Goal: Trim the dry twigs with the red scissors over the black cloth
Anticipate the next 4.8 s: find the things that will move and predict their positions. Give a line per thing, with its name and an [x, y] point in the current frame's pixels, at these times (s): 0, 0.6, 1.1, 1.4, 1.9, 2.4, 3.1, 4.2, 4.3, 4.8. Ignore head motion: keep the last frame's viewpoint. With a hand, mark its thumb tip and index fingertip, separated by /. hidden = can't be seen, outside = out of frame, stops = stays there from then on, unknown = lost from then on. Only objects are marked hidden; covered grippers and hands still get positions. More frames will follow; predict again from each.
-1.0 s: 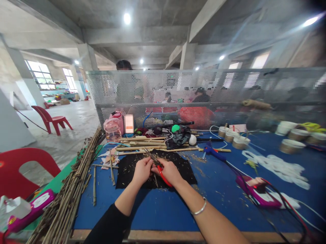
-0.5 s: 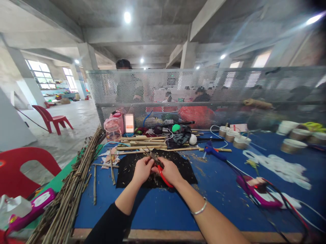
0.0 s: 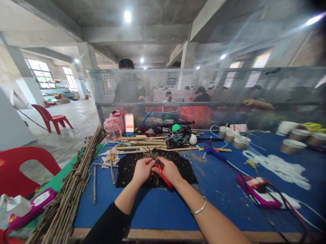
red-handled scissors: [159, 168] [159, 168] [159, 168] [159, 169] [159, 168] [160, 168] [159, 169] [156, 173] stops
thin dry twig: [152, 160] [152, 160] [151, 159] [152, 159] [153, 159] [152, 159] [152, 160] [149, 165] stops
left hand: [156, 161]/[158, 164] [155, 160]/[157, 164] [152, 159]/[155, 161] [153, 159]/[156, 163] [155, 161]/[157, 166] [153, 160]/[156, 163] [154, 160]/[155, 164] [151, 167]/[152, 167] [152, 167]/[153, 167] [154, 168]/[157, 166]
right hand: [153, 169]/[154, 162] [152, 169]/[154, 162] [153, 170]/[154, 162] [152, 170]/[154, 161] [153, 169]/[155, 159] [153, 169]/[154, 162] [153, 169]/[155, 165] [151, 176]/[155, 162] stops

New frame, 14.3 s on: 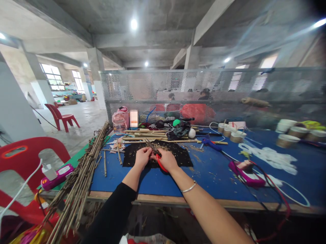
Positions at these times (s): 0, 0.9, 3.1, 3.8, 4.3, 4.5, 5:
red-handled scissors: [157, 157] [157, 157] [164, 150] [165, 146] [164, 147] [161, 148] [166, 143]
thin dry twig: [152, 150] [152, 149] hidden [152, 137] [147, 139] [149, 143] [158, 139]
right hand: [152, 157]/[156, 153] [152, 156]/[156, 152] [160, 149]/[162, 146] [157, 149]/[159, 145] [157, 151]/[158, 145] [154, 153]/[156, 147] [159, 147]/[160, 144]

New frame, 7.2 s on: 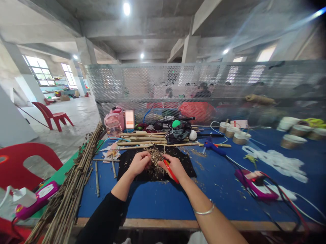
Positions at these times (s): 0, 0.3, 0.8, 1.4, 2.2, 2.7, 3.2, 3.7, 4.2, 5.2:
red-handled scissors: [165, 161] [166, 161] [165, 162] [164, 162] [164, 163] [163, 163] [164, 163] [164, 163] [165, 160] [167, 153]
thin dry twig: [155, 157] [155, 157] [155, 157] [154, 157] [155, 157] [154, 156] [153, 156] [153, 156] [151, 153] [151, 146]
left hand: [150, 159]/[150, 162] [149, 159]/[149, 161] [150, 157]/[149, 160] [150, 156]/[149, 159] [153, 155]/[150, 160] [152, 153]/[150, 155] [150, 152]/[150, 154] [150, 152]/[150, 154] [147, 152]/[146, 148] [145, 145]/[145, 143]
right hand: [159, 163]/[159, 157] [159, 165]/[160, 156] [159, 165]/[160, 157] [158, 166]/[160, 158] [158, 168]/[160, 160] [158, 168]/[160, 159] [158, 168]/[160, 159] [158, 168]/[160, 159] [159, 163]/[163, 158] [165, 159]/[164, 152]

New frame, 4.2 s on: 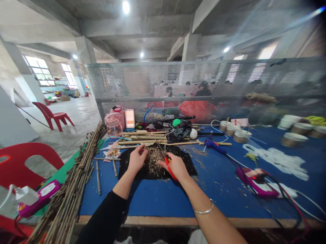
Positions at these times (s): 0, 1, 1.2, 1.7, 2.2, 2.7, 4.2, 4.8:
red-handled scissors: [166, 159] [168, 151] [162, 148] [160, 157] [160, 155] [171, 149] [165, 154] [161, 157]
thin dry twig: [151, 152] [152, 145] [153, 147] [146, 149] [152, 162] [156, 186] [152, 164] [150, 161]
left hand: [148, 151]/[146, 147] [145, 143]/[145, 142] [148, 145]/[150, 145] [137, 141]/[136, 138] [146, 145]/[146, 148] [167, 168]/[162, 169] [147, 146]/[145, 147] [143, 144]/[141, 144]
right hand: [159, 162]/[163, 156] [165, 158]/[164, 151] [158, 158]/[156, 151] [159, 167]/[154, 159] [156, 159]/[154, 156] [161, 152]/[165, 145] [157, 155]/[159, 149] [155, 162]/[156, 152]

